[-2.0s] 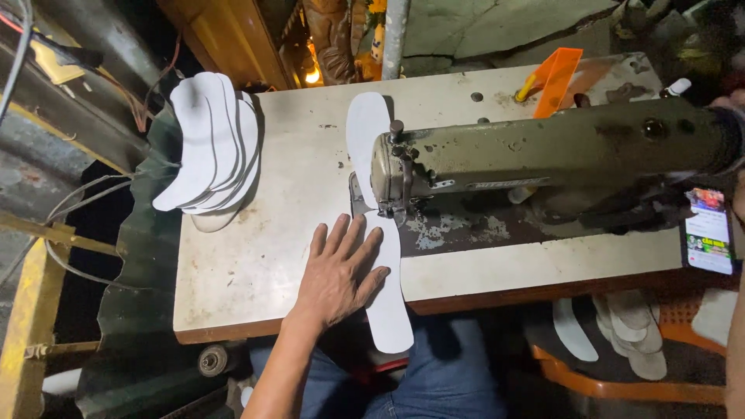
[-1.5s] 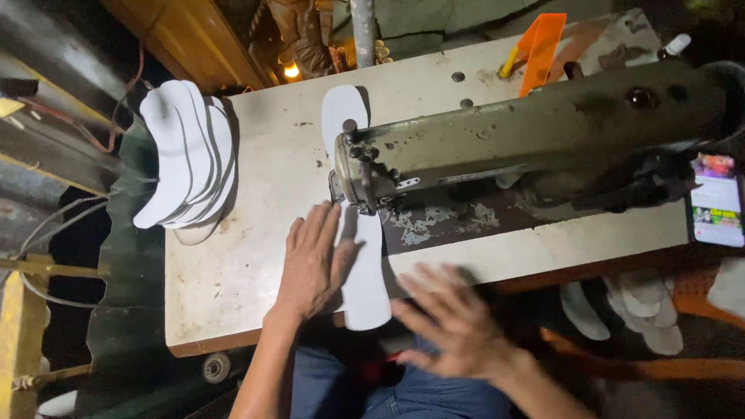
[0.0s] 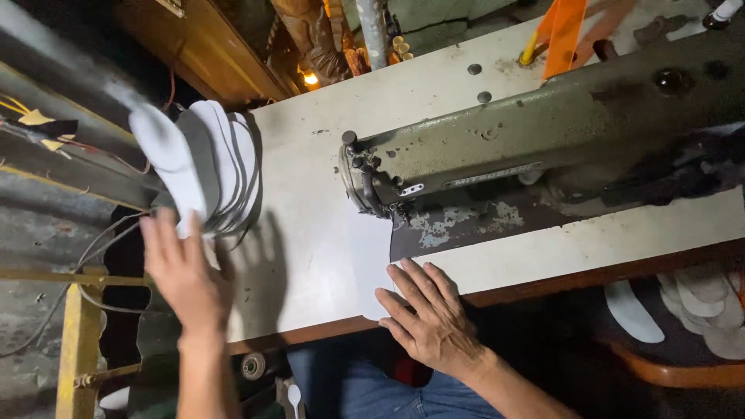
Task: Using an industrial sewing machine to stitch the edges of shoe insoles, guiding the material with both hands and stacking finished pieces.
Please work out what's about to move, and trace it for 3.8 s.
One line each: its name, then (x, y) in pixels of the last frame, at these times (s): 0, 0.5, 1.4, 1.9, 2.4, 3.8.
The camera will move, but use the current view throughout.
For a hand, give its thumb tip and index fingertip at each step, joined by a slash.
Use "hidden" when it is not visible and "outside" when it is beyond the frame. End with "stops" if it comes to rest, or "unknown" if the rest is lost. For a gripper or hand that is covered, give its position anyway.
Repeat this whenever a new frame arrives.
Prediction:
white insole: (175, 165) (202, 180) stops
white insole: (371, 258) (375, 256) (382, 247) (383, 246) (382, 235) (372, 192)
left hand: (219, 231)/(200, 208) (377, 293)/(371, 253) (392, 281)/(378, 245) (394, 288)/(375, 233) (395, 278)/(372, 222) (387, 248)/(373, 191)
right hand: (380, 319)/(377, 290) (388, 317)/(383, 286) (413, 299)/(401, 281) (413, 297)/(403, 272) (409, 284)/(408, 252) (401, 263)/(399, 233)

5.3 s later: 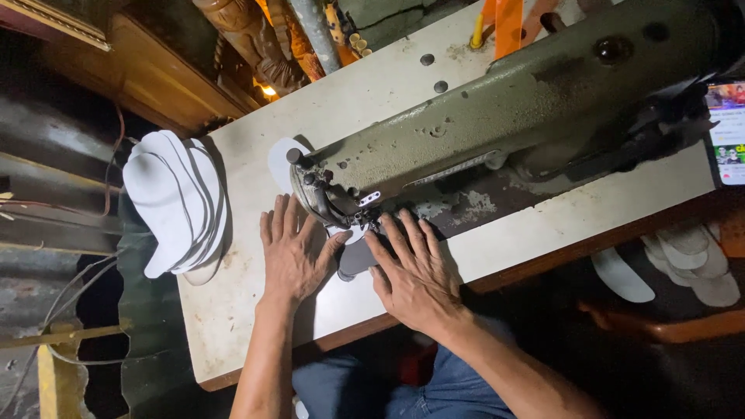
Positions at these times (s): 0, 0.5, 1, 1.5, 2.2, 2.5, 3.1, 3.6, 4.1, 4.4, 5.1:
white insole: (312, 198) (302, 213) (303, 253) (317, 270) (346, 289) (350, 286) (352, 274) (347, 268) (344, 259) (343, 255) (342, 244)
left hand: (345, 236)/(323, 201) (338, 247)/(315, 214) (337, 286)/(320, 251) (335, 306)/(315, 277) (350, 354)/(331, 329) (356, 359)/(343, 336) (359, 351)/(354, 337) (363, 343)/(349, 322) (359, 333)/(342, 311) (359, 327)/(342, 303) (355, 312)/(339, 286)

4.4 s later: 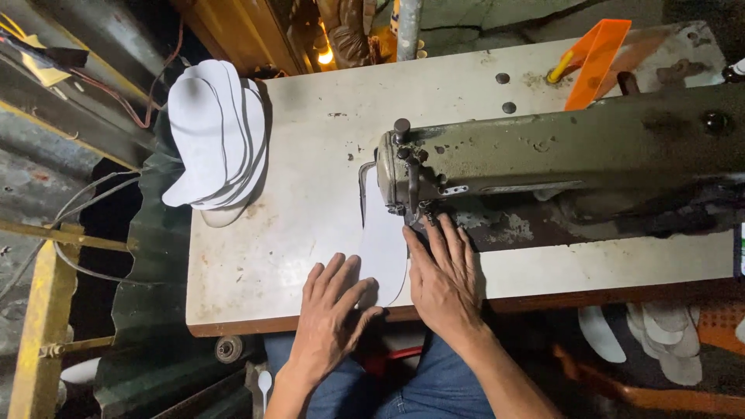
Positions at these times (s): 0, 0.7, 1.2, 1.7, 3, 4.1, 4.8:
white insole: (383, 236) (385, 226) (386, 217) (384, 213) (378, 193) (368, 186) (357, 180)
left hand: (381, 310)/(371, 283) (381, 295)/(371, 266) (382, 286)/(373, 257) (381, 276)/(374, 246) (396, 264)/(376, 221) (401, 247)/(384, 212) (388, 232)/(375, 210)

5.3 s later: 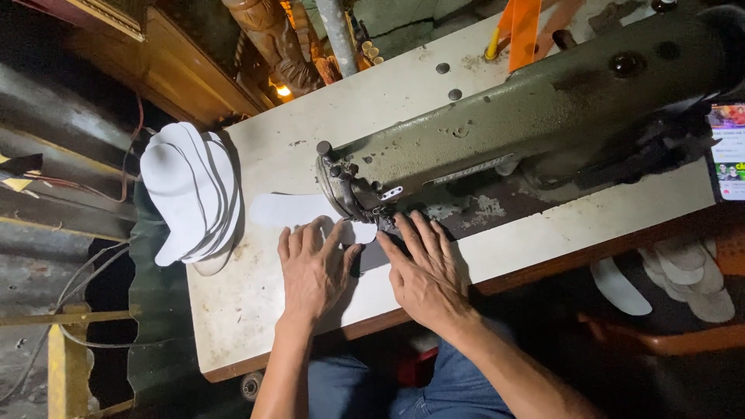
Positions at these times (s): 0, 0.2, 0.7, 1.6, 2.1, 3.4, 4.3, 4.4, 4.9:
white insole: (312, 213) (310, 222) (312, 247) (356, 282) (367, 271) (362, 252) (356, 238) (355, 238) (354, 230)
left hand: (358, 247)/(342, 226) (356, 251)/(336, 227) (355, 265)/(339, 244) (378, 355)/(363, 320) (395, 338)/(389, 322) (385, 318)/(377, 297) (387, 298)/(374, 282) (386, 297)/(374, 279) (384, 287)/(371, 272)

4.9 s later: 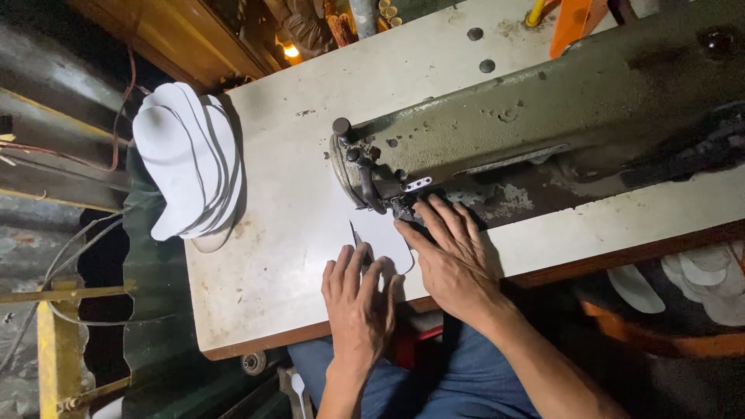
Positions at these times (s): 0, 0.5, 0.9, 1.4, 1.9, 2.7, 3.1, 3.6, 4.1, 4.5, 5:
white insole: (368, 215) (364, 205) (362, 193) (359, 183) (356, 175) (347, 166) (333, 175) (319, 207) (335, 254) (370, 268) (391, 264)
left hand: (398, 279)/(384, 262) (392, 268)/(380, 251) (389, 262)/(377, 244) (376, 259)/(373, 236) (374, 246)/(368, 224) (379, 231)/(360, 182) (379, 232)/(355, 195) (379, 249)/(355, 214) (397, 281)/(369, 240) (397, 310)/(371, 265) (419, 342)/(404, 306)
right hand: (421, 249)/(397, 223) (422, 248)/(396, 221) (423, 247)/(397, 221) (423, 247)/(399, 225) (424, 247)/(400, 224) (397, 255)/(398, 217) (397, 256)/(397, 218) (397, 258)/(397, 219) (400, 255)/(398, 221) (411, 251)/(399, 216) (422, 251)/(401, 221)

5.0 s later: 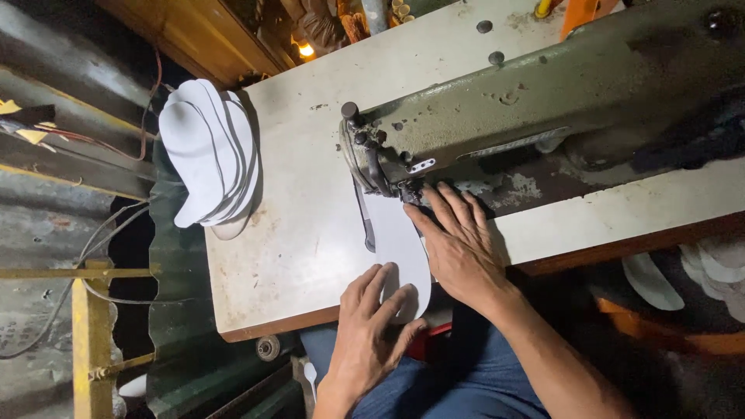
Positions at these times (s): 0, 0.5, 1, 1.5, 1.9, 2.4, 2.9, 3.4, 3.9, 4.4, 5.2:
white insole: (397, 248) (395, 238) (392, 231) (388, 222) (385, 215) (383, 206) (378, 198) (374, 186) (370, 173) (362, 171) (343, 176)
left hand: (423, 322)/(409, 287) (414, 312)/(401, 282) (400, 302)/(391, 276) (388, 291)/(382, 266) (382, 283)/(377, 257) (380, 274)/(375, 249) (377, 262)/(374, 242) (376, 253)/(375, 232) (377, 244)/(376, 225) (380, 235)/(380, 219) (382, 235)/(387, 220)

